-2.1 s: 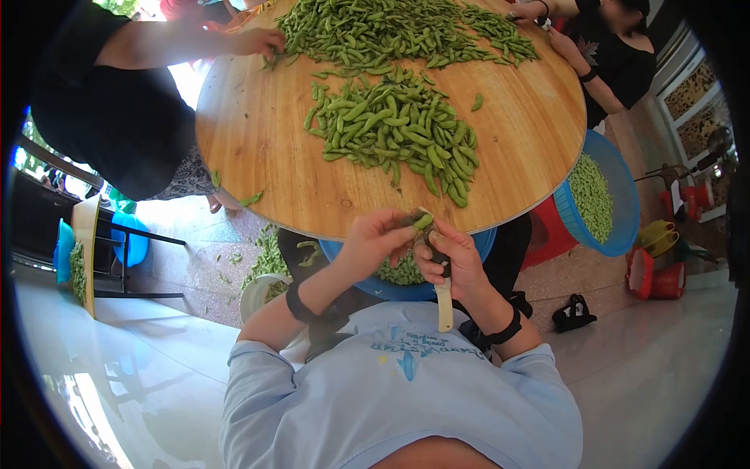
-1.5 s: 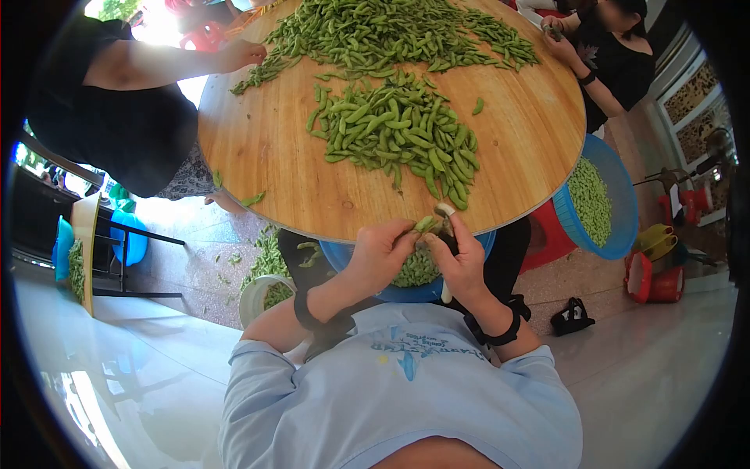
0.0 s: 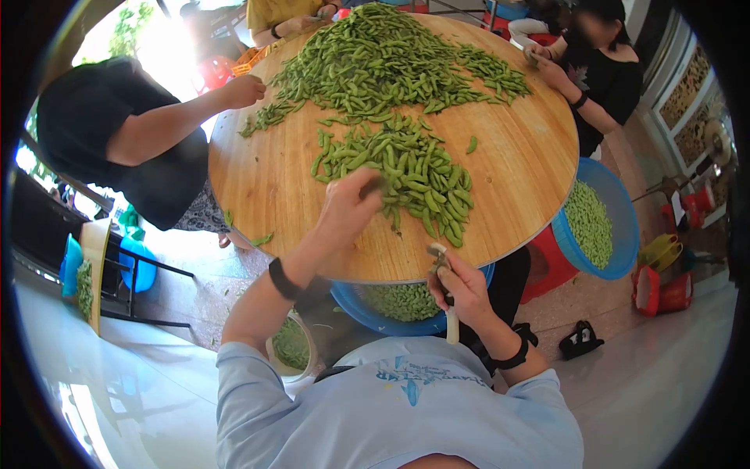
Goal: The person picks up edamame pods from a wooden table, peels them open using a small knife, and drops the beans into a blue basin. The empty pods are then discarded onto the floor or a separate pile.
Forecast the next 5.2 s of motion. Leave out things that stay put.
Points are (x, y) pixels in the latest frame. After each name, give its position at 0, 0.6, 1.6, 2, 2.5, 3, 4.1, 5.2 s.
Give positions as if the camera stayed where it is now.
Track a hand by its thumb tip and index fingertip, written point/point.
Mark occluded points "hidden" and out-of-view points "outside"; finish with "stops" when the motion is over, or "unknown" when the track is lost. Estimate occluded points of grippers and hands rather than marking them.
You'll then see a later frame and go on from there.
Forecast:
small knife with cream handle: (450, 303) (446, 302) (449, 301) (453, 305) (443, 297) (447, 324) (444, 296) (444, 311)
green edamame pod: (377, 188) (423, 252) (425, 268) (427, 278) (420, 276) (421, 277) (403, 288) hidden
left hand: (377, 189)/(374, 179) (414, 257)/(418, 251) (419, 269)/(425, 263) (420, 285)/(425, 275) (415, 288)/(419, 282) (413, 284)/(416, 278) (397, 298)/(398, 289) (416, 265)/(413, 251)
right hand: (441, 274)/(430, 250) (437, 270)/(423, 243) (434, 278)/(429, 269) (435, 286)/(431, 278) (435, 295)/(429, 268) (435, 293)/(421, 267) (431, 295)/(429, 281) (440, 271)/(423, 252)

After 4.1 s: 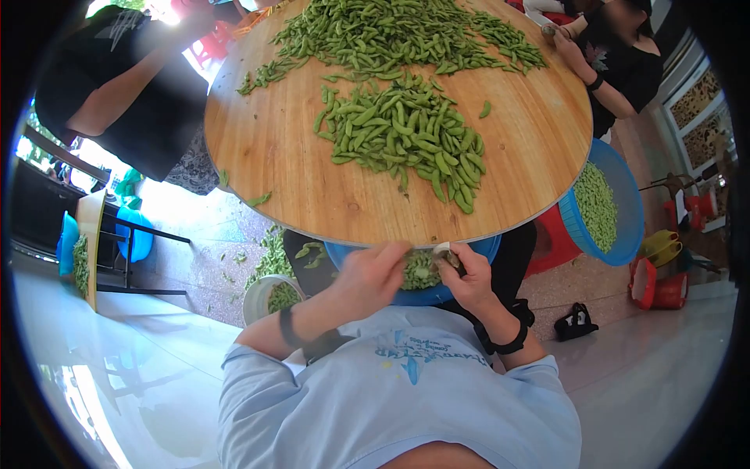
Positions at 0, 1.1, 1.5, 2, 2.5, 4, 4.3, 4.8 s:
small knife with cream handle: (452, 265) (453, 282) (448, 283) (457, 292) (458, 290) (448, 270) (447, 272) (457, 283)
green edamame pod: hidden (431, 218) (429, 227) (429, 239) (432, 244) (428, 267) (389, 237) (328, 190)
left hand: (403, 265)/(406, 255) (425, 230)/(423, 214) (423, 237)/(420, 225) (421, 244)/(420, 228) (425, 241)/(428, 243) (418, 276)/(423, 261) (360, 216)/(364, 203) (397, 187)/(394, 177)
right hand: (438, 264)/(437, 248) (451, 238)/(433, 217) (445, 244)/(426, 223) (447, 246)/(429, 235) (447, 252)/(431, 237) (439, 271)/(442, 256) (440, 269)/(442, 256) (443, 265)/(437, 239)

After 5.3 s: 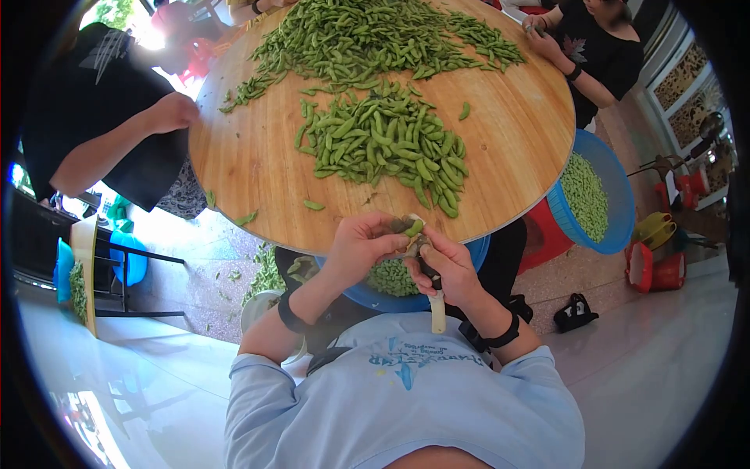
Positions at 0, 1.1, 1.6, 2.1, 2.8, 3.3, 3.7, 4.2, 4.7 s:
small knife with cream handle: (436, 290) (442, 299) (443, 275) (440, 261) (434, 280) (422, 276) (457, 285) (442, 294) (443, 297)
green edamame pod: (313, 205) (313, 205) (313, 205) (313, 205) (285, 196) hidden hidden hidden hidden
green edamame pod: (414, 229) (416, 237) (420, 240) (422, 266) hidden hidden hidden hidden hidden
green edamame pod: hidden hidden hidden hidden hidden hidden (406, 187) (416, 234) (416, 246)
left hand: (404, 239)/(406, 228) (404, 250)/(409, 239) (407, 253)/(408, 247) (412, 276)/(411, 271) (278, 208)/(281, 195) (350, 223)/(346, 214) (409, 194)/(398, 188) (404, 245)/(409, 243) (401, 245)/(413, 243)
right hand: (425, 248)/(406, 224) (431, 242)/(418, 244) (424, 251)/(424, 228) (433, 260)/(432, 245) (430, 280)/(430, 270) (413, 281)/(414, 269) (443, 263)/(436, 242) (431, 251)/(411, 233) (435, 250)/(415, 238)

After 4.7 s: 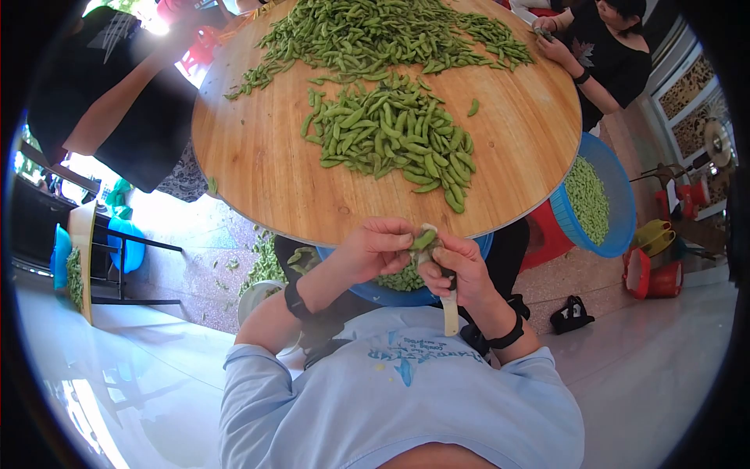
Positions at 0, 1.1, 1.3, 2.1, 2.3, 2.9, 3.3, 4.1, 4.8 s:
small knife with cream handle: (449, 292) (451, 267) (444, 262) (445, 268) (444, 271) (442, 267) (461, 283) (449, 290) (464, 306)
green edamame pod: (423, 239) (429, 234) (428, 245) (423, 265) (421, 269) hidden hidden hidden hidden
green edamame pod: hidden hidden hidden hidden hidden hidden (427, 196) (427, 229) (438, 259)
left hand: (408, 238)/(420, 237) (418, 253)/(421, 246) (420, 263)/(416, 261) (412, 265)/(418, 253) (417, 280)/(419, 264) (412, 209)/(417, 197) (420, 199)/(418, 187) (421, 242)/(423, 236) (420, 259)/(426, 254)
right hand: (442, 245)/(422, 231) (428, 247)/(437, 219) (431, 254)/(440, 225) (441, 272)/(442, 259) (435, 272)/(438, 258) (430, 272)/(430, 257) (457, 239)/(442, 225) (441, 246)/(423, 225) (455, 264)/(431, 261)

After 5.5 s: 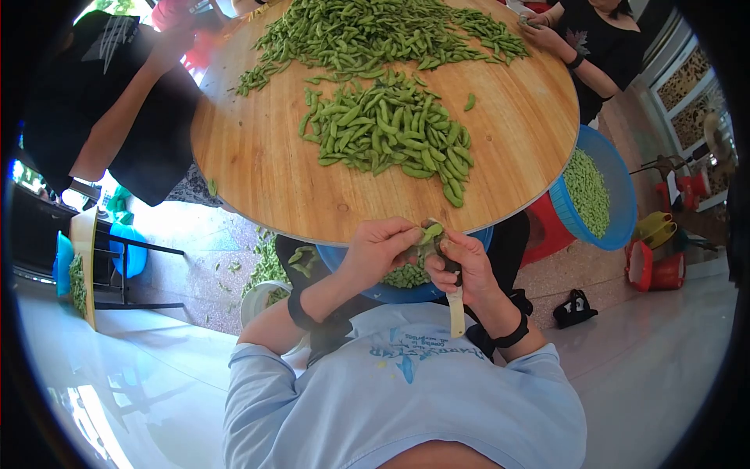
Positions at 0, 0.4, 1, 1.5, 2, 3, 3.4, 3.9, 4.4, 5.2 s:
small knife with cream handle: (455, 292) (439, 257) (427, 263) (456, 272) (450, 285) (441, 284) (450, 265) (443, 268) (445, 252) (432, 265)
green edamame pod: hidden hidden hidden (401, 149) (427, 225) (423, 231) (421, 237) (423, 239) (425, 248) hidden
left hand: (416, 238)/(420, 240) (414, 258)/(417, 249) (347, 193)/(356, 184) (402, 163)/(399, 150) (419, 236)/(419, 232) (413, 237)/(415, 225) (410, 249)/(411, 238) (413, 252)/(412, 245) (419, 249)/(418, 240) (325, 217)/(321, 212)
right hand: (447, 240)/(427, 231) (427, 251)/(432, 226) (421, 267)/(426, 255) (452, 236)/(437, 213) (444, 243)/(421, 221) (434, 247)/(421, 228) (426, 247)/(428, 228) (426, 247)/(425, 229) (427, 252)/(432, 236) (420, 269)/(417, 254)

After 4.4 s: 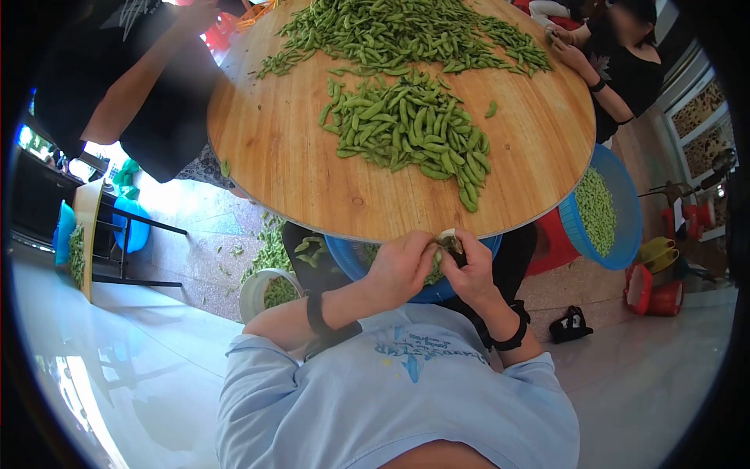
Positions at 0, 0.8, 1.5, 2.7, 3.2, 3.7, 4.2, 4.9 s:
small knife with cream handle: (457, 254) (442, 266) (449, 286) (459, 298) (456, 299) (453, 296) (449, 263) (439, 265)
green edamame pod: hidden hidden (407, 184) (438, 245) (432, 240) (436, 235) (434, 248) hidden
left hand: (433, 249)/(432, 240) (341, 209)/(338, 203) (394, 192)/(392, 181) (419, 247)/(424, 242) (423, 256)/(424, 239) (424, 243)/(429, 235) (422, 265)/(427, 251) (345, 158)/(341, 152)
right hand: (439, 253)/(445, 238) (430, 269)/(429, 254) (436, 254)/(421, 234) (451, 258)/(433, 240) (448, 247)/(433, 230) (447, 248)/(431, 231) (436, 254)/(445, 230) (430, 268)/(428, 251)

